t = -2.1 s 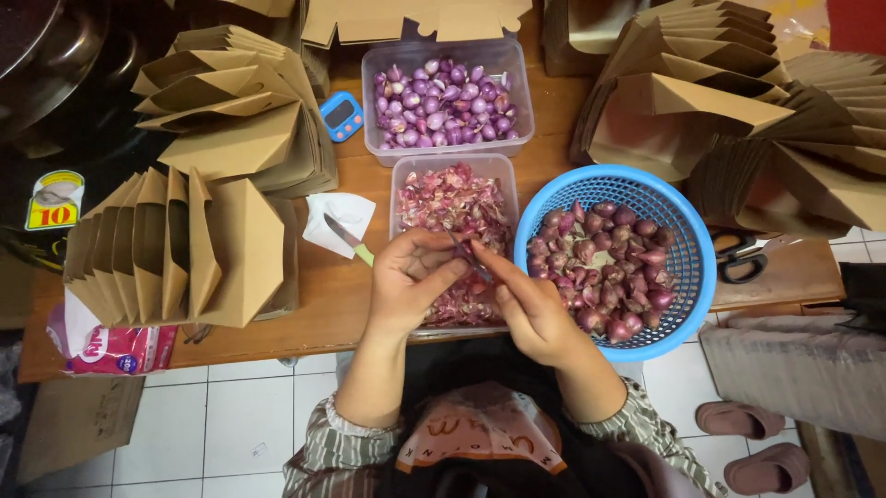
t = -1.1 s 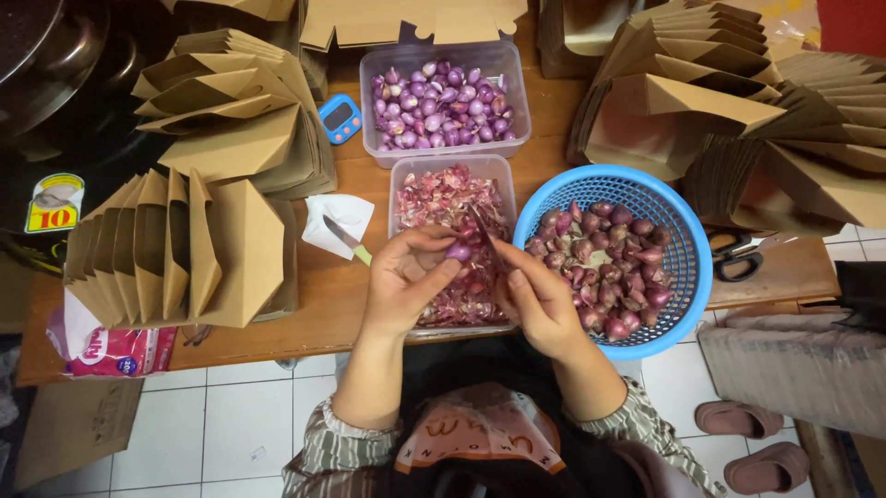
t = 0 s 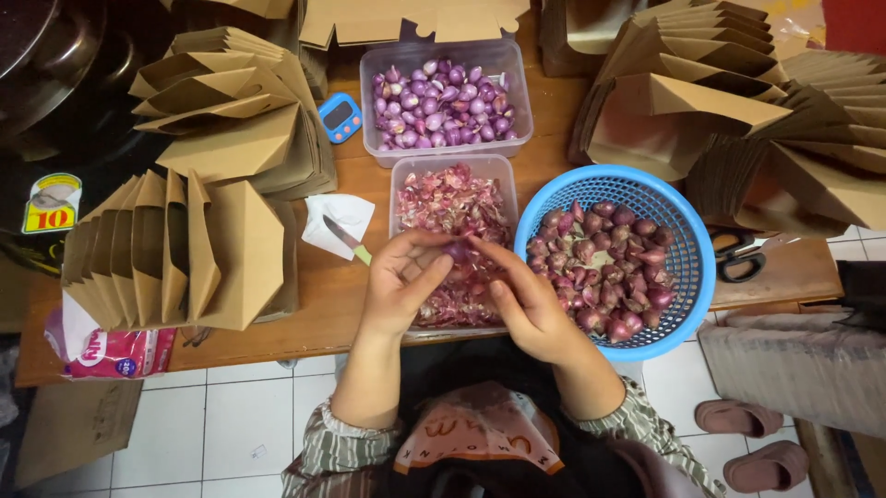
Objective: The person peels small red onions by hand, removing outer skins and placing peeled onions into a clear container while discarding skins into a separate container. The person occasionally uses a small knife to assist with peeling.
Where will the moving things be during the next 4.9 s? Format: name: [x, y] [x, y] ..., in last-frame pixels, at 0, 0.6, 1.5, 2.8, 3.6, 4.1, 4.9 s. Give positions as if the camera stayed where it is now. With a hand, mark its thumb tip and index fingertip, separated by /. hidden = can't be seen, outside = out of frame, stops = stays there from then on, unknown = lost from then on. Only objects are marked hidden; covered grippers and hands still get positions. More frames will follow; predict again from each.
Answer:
red-handled knife: [479, 255] [484, 243] [632, 247] [649, 232] [490, 217] [465, 244] [485, 233]
small red onion: hidden hidden hidden [594, 235] [443, 230] [453, 242] [444, 246]
left hand: [447, 262]/[446, 239] [440, 261]/[434, 242] [572, 268]/[587, 236] [596, 246]/[602, 235] [448, 239]/[440, 224] [464, 256]/[444, 236] [437, 249]/[440, 231]
right hand: [492, 280]/[471, 236] [512, 269]/[491, 238] [619, 256]/[637, 196] [628, 242]/[641, 229] [503, 255]/[501, 196] [491, 270]/[464, 239] [508, 255]/[484, 227]

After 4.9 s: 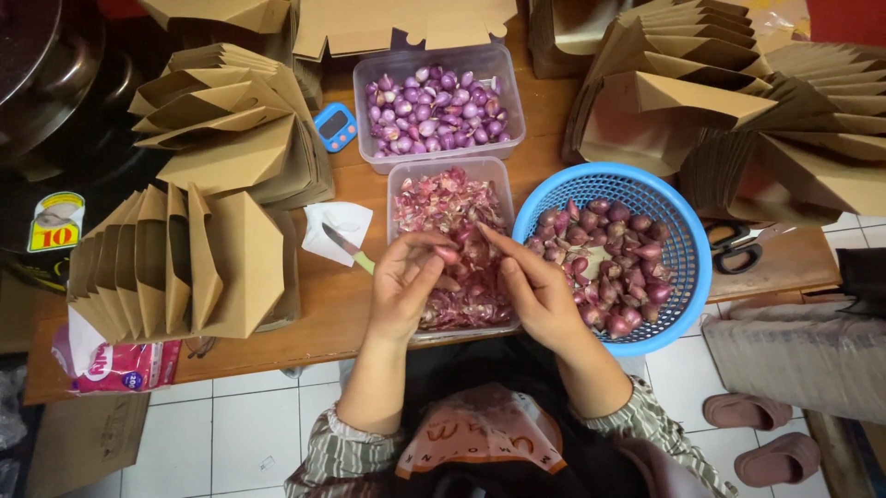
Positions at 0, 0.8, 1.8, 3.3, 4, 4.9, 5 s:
red-handled knife: [486, 241] [512, 255] [529, 222] [549, 262] [477, 251] [480, 239] [477, 255]
small red onion: [446, 255] [480, 273] [483, 258] [508, 253] [465, 257] [453, 252] [458, 253]
left hand: [439, 258]/[441, 240] [476, 282]/[470, 259] [476, 268]/[473, 253] [509, 263]/[499, 243] [470, 269]/[460, 254] [457, 261]/[443, 239] [459, 263]/[446, 243]
right hand: [509, 261]/[484, 235] [494, 265]/[489, 268] [509, 249]/[494, 244] [566, 278]/[541, 234] [508, 281]/[478, 260] [510, 266]/[487, 248] [501, 275]/[480, 245]

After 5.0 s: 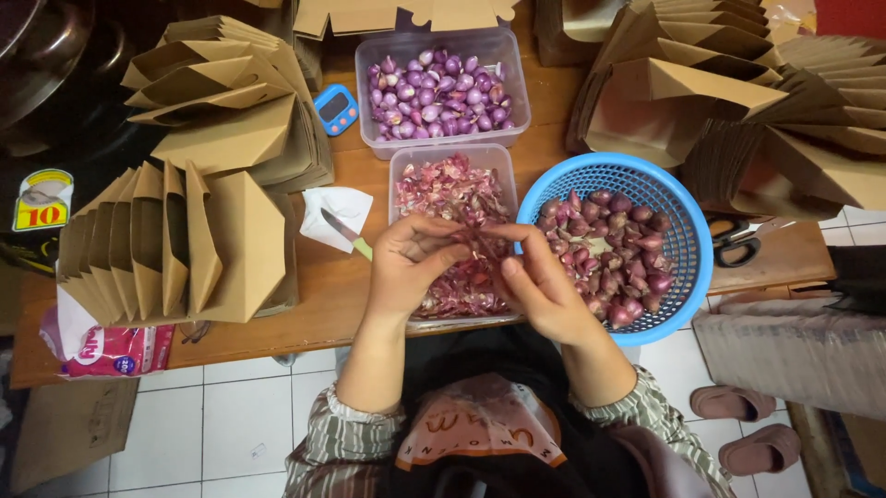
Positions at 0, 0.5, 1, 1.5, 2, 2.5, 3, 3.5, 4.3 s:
right hand: [508, 263]/[487, 233] [502, 266]/[469, 235] [503, 271]/[473, 243] [506, 264]/[479, 240] [508, 263]/[480, 240] [521, 254]/[495, 234] [506, 264]/[478, 235] [507, 264]/[476, 238] [515, 261]/[487, 237]

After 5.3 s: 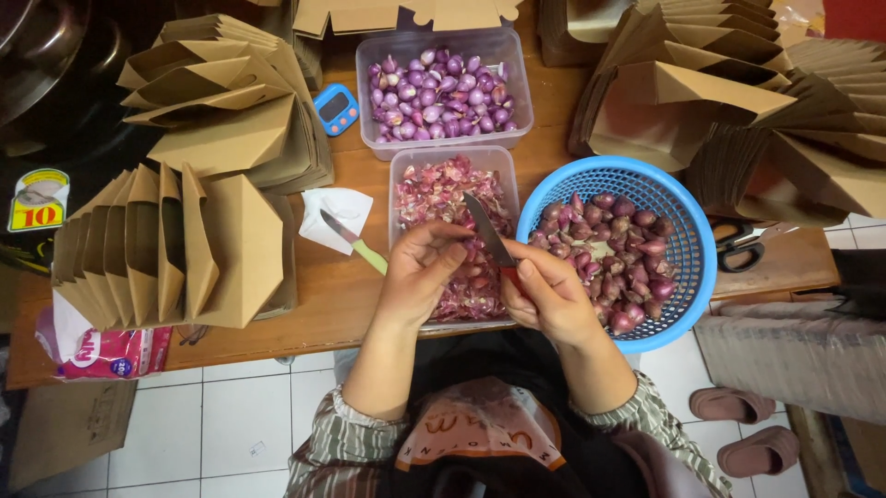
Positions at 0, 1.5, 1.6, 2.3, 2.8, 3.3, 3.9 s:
red-handled knife: [491, 238] [485, 252] stops
right hand: [527, 264]/[501, 237] [511, 277]/[482, 249] [511, 274]/[484, 243] [506, 276]/[480, 238] [512, 280]/[484, 248] stops

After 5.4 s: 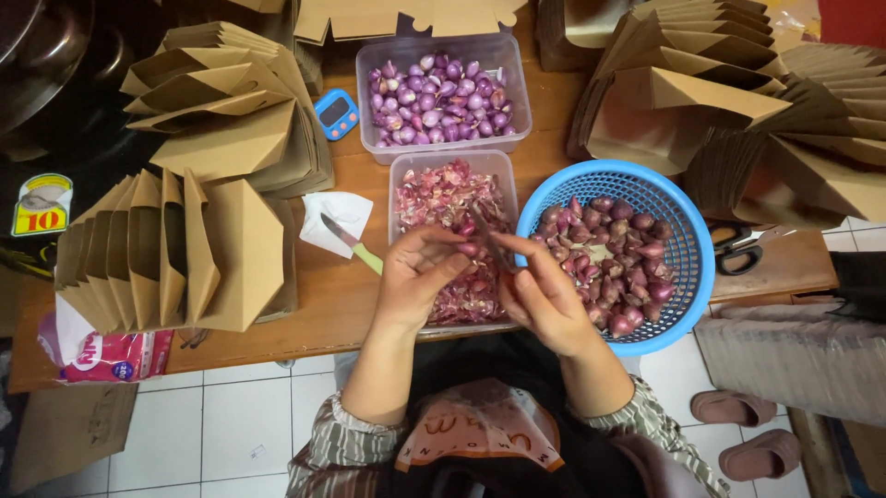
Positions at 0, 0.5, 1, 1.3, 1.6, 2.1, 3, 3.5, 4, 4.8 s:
red-handled knife: [491, 245] [482, 255] [478, 262] [478, 260] [472, 255] [478, 258] [481, 252] [477, 253] [486, 252] [495, 248]
small red onion: [467, 249] [463, 250] [462, 248] [463, 247] [461, 248] [462, 254] [460, 256] [458, 253] [454, 258] [455, 265]
left hand: [468, 254]/[460, 233] [467, 264]/[456, 240] [467, 263]/[456, 239] [466, 261]/[455, 236] [463, 261]/[451, 237] [467, 265]/[460, 240] [462, 267]/[460, 243] [459, 263]/[455, 239] [459, 268]/[455, 246] [458, 274]/[453, 251]
right hand: [521, 272]/[496, 238] [509, 278]/[479, 250] [503, 279]/[472, 246] [505, 281]/[476, 248] [499, 281]/[473, 248] [506, 280]/[476, 255] [519, 281]/[486, 257] [514, 283]/[482, 258] [523, 279]/[491, 255] [530, 276]/[500, 251]

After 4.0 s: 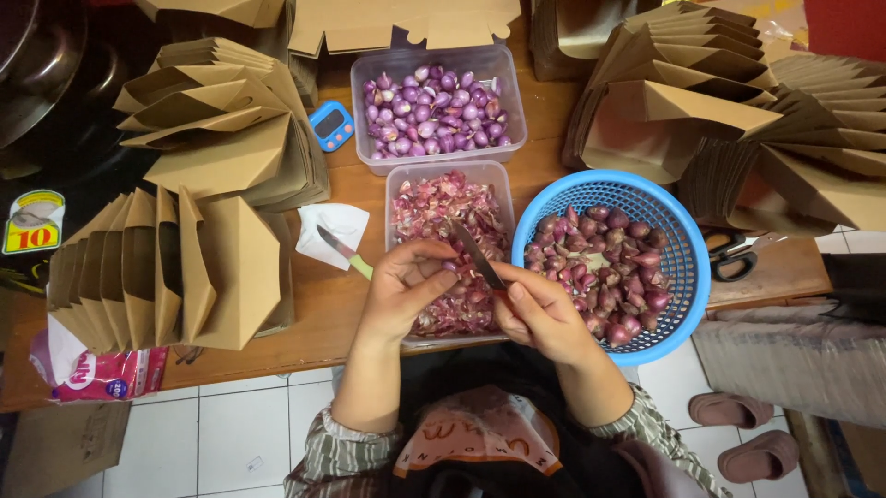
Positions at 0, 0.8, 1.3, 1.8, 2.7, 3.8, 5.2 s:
red-handled knife: [482, 261] [491, 256] [492, 256] [494, 254] [506, 236] [474, 273] [477, 258]
small red onion: [450, 267] [450, 274] [447, 272] [438, 266] [433, 250] [457, 265] [458, 265]
left hand: [455, 277]/[451, 255] [454, 283]/[448, 261] [447, 278]/[443, 256] [437, 271]/[438, 246] [432, 253]/[427, 233] [464, 275]/[444, 263] [459, 279]/[446, 247]
right hand: [519, 288]/[486, 264] [526, 284]/[496, 260] [527, 283]/[497, 257] [529, 281]/[500, 255] [532, 269]/[507, 239] [497, 298]/[473, 261] [514, 283]/[483, 260]

